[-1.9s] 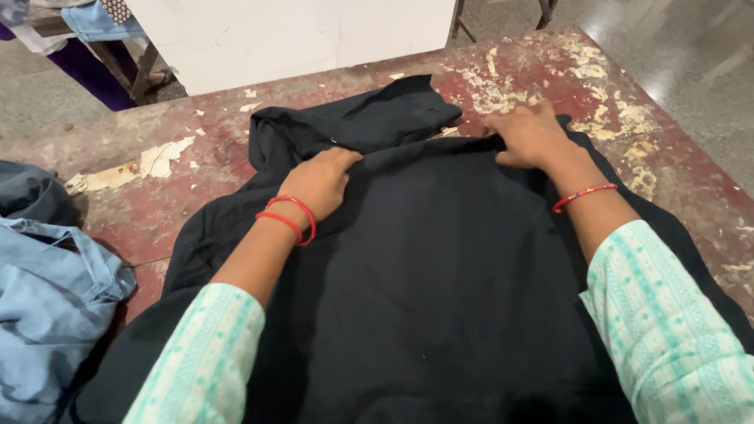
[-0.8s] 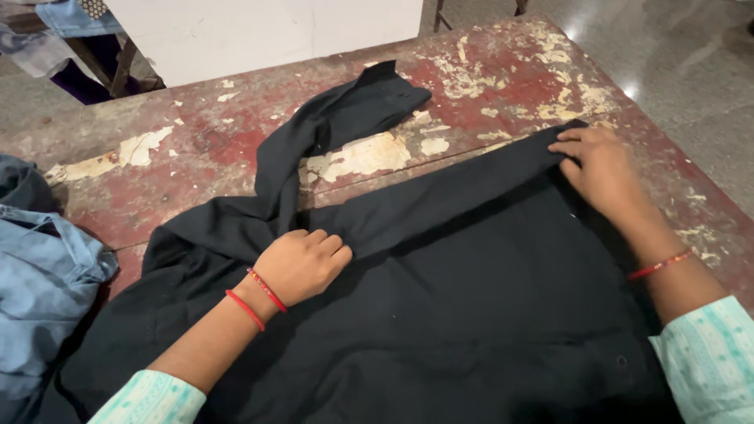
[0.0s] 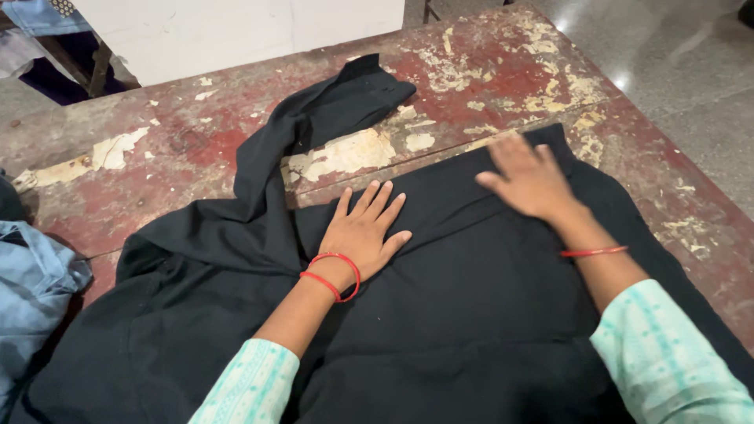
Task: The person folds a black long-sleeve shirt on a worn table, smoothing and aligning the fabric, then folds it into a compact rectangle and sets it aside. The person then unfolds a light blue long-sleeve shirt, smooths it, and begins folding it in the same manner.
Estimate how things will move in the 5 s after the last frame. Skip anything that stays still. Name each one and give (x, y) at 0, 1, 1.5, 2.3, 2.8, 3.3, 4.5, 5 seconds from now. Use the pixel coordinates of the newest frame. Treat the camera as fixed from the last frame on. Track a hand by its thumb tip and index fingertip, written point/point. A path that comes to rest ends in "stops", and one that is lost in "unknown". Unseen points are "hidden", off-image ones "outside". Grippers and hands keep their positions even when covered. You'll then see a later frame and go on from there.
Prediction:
black long-sleeve shirt: (395, 300) (398, 298) (385, 305) (355, 329) (361, 362) (372, 370) (356, 384) (354, 356)
left hand: (407, 235)/(399, 195) (411, 220)/(399, 181) (341, 227)/(337, 204) (170, 245)/(159, 225) (162, 277)/(159, 258) (113, 302)/(142, 283) (237, 413)/(245, 369) (211, 317)/(218, 307)
right hand: (482, 178)/(495, 141) (524, 157)/(538, 129) (468, 195)/(470, 154) (276, 171)/(256, 162) (315, 280)/(287, 244) outside/(278, 373) (295, 386)/(292, 345) (353, 271)/(342, 248)

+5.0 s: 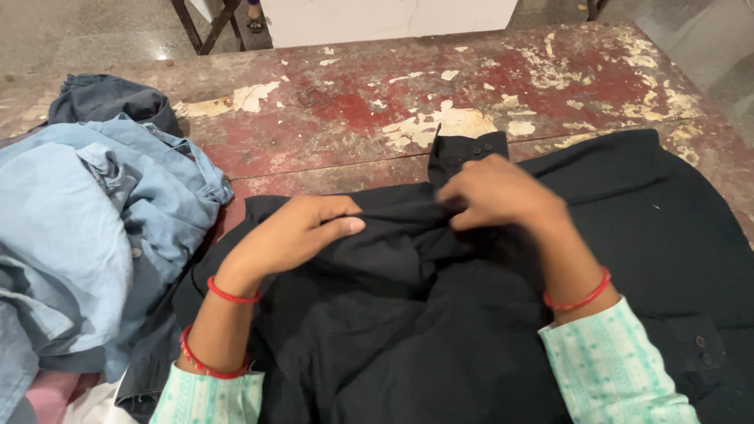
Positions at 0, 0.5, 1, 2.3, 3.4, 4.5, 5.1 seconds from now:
black long-sleeve shirt: (459, 289) (462, 287) (464, 290) (458, 294) (454, 290) (455, 286) (460, 272)
left hand: (360, 226)/(358, 223) (344, 227)/(339, 236) (434, 238)/(406, 233) (441, 278)/(429, 270) (309, 193)/(302, 211) (383, 219)/(372, 201) (538, 212)/(538, 170)
right hand: (459, 223)/(448, 203) (518, 192)/(533, 156) (503, 192)/(501, 152) (670, 143)/(649, 111) (427, 306)/(431, 299) (578, 164)/(593, 141) (637, 98)/(635, 91)

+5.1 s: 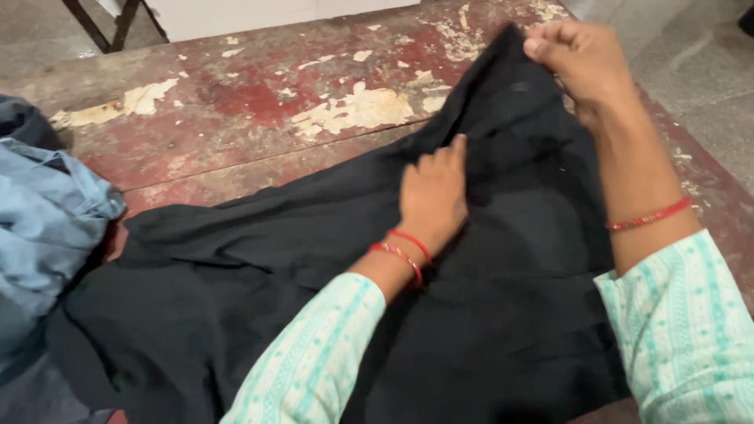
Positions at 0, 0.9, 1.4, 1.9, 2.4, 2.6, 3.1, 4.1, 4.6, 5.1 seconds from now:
black long-sleeve shirt: (389, 259) (392, 282) (391, 282) (378, 275) (378, 271) (373, 271) (391, 272) (394, 265) (401, 264) (385, 261)
left hand: (455, 189)/(450, 146) (464, 223)/(451, 179) (302, 177)/(289, 174) (257, 212)/(239, 208) (194, 216)/(185, 184) (298, 270)/(294, 216) (377, 313)/(380, 245) (548, 150)/(546, 146) (648, 179)/(598, 138) (583, 158)/(576, 156)
right hand: (532, 62)/(531, 56) (536, 114)/(524, 115) (565, 98)/(566, 95) (448, 131)/(436, 119) (419, 159)/(420, 119) (418, 206)/(409, 159) (496, 226)/(497, 171) (636, 271)/(663, 250) (629, 275)/(679, 247) (604, 311)/(615, 265)

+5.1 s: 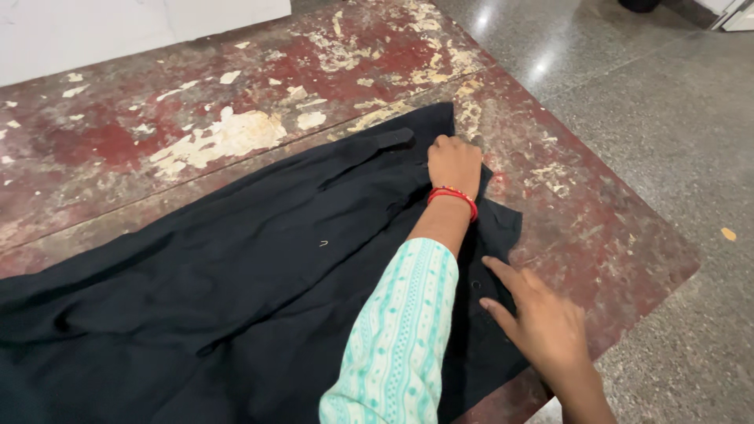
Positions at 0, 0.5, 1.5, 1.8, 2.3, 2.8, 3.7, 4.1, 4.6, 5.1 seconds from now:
black long-sleeve shirt: (283, 289) (226, 331) (236, 340) (264, 325) (263, 309) (251, 288) (275, 257) (340, 223) (354, 230) (356, 250)
left hand: (464, 154)/(460, 153) (296, 167)/(300, 136) (229, 380)/(226, 372) (153, 302)/(143, 285) (107, 257)/(88, 242) (68, 268)/(31, 260) (98, 97)/(95, 66) (242, 107)/(210, 92) (221, 209)/(196, 180) (209, 245)/(182, 234)
right hand: (486, 303)/(491, 257) (415, 364)/(398, 326) (371, 287)/(362, 239) (356, 195)/(378, 162) (361, 157)/(360, 138) (250, 263)/(241, 208) (346, 294)/(322, 284) (462, 248)/(476, 218) (470, 200)/(463, 188) (445, 198)/(471, 161)

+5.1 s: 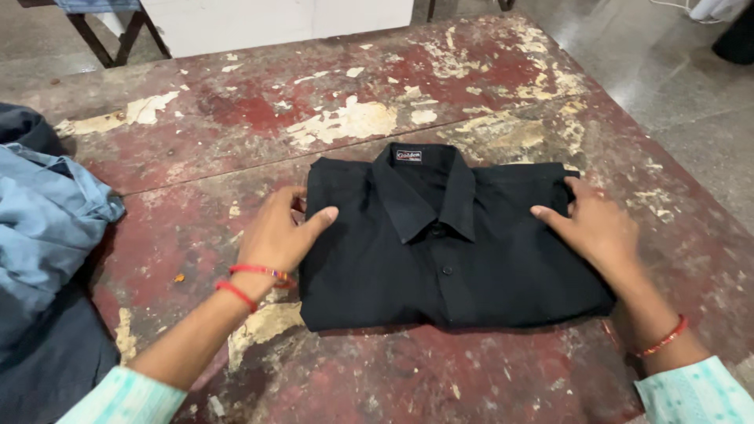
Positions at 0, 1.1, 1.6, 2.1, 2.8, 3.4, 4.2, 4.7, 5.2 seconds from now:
black long-sleeve shirt: (448, 245) (454, 229) (449, 231) (448, 228) (450, 226) (449, 228) (454, 221) stops
left hand: (327, 213)/(303, 200) (385, 221)/(370, 166) (430, 248)/(409, 200) (407, 245)/(381, 197) (418, 222)/(402, 182) (392, 210)/(365, 173) (381, 172)/(361, 143) (366, 165)/(345, 143) (367, 169)/(346, 144)
right hand: (539, 213)/(570, 183) (528, 214)/(552, 169) (448, 252)/(465, 203) (457, 244)/(477, 199) (413, 235)/(430, 188) (424, 231)/(449, 181) (408, 202)/(421, 155) (411, 205)/(421, 161) (411, 205)/(422, 161)

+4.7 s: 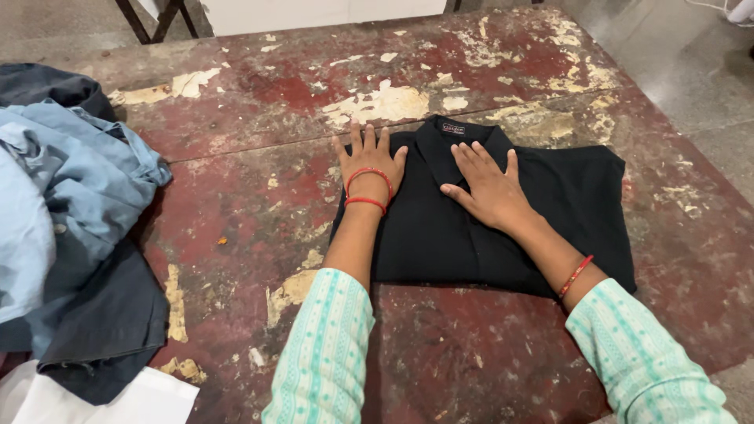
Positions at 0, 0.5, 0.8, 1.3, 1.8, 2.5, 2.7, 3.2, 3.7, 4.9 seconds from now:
black long-sleeve shirt: (483, 210) (482, 208) (483, 205) (478, 217) (478, 220) (536, 119) (558, 67) (519, 54) stops
left hand: (403, 149)/(383, 127) (404, 152)/(384, 128) (403, 158)/(384, 130) (374, 189)/(338, 152) (380, 185)/(373, 182) (446, 108)/(442, 54) (460, 57)/(452, 3) (487, 94)/(465, 58) (489, 122)/(472, 86) (195, 215)/(140, 174)
right hand: (446, 190)/(458, 148) (446, 189)/(459, 148) (455, 197)/(468, 150) (564, 210)/(604, 171) (571, 209)/(602, 172) (624, 105)/(627, 66) (654, 25)/outside (532, 62)/(556, 52) (531, 86)/(556, 73) (228, 216)/(233, 170)

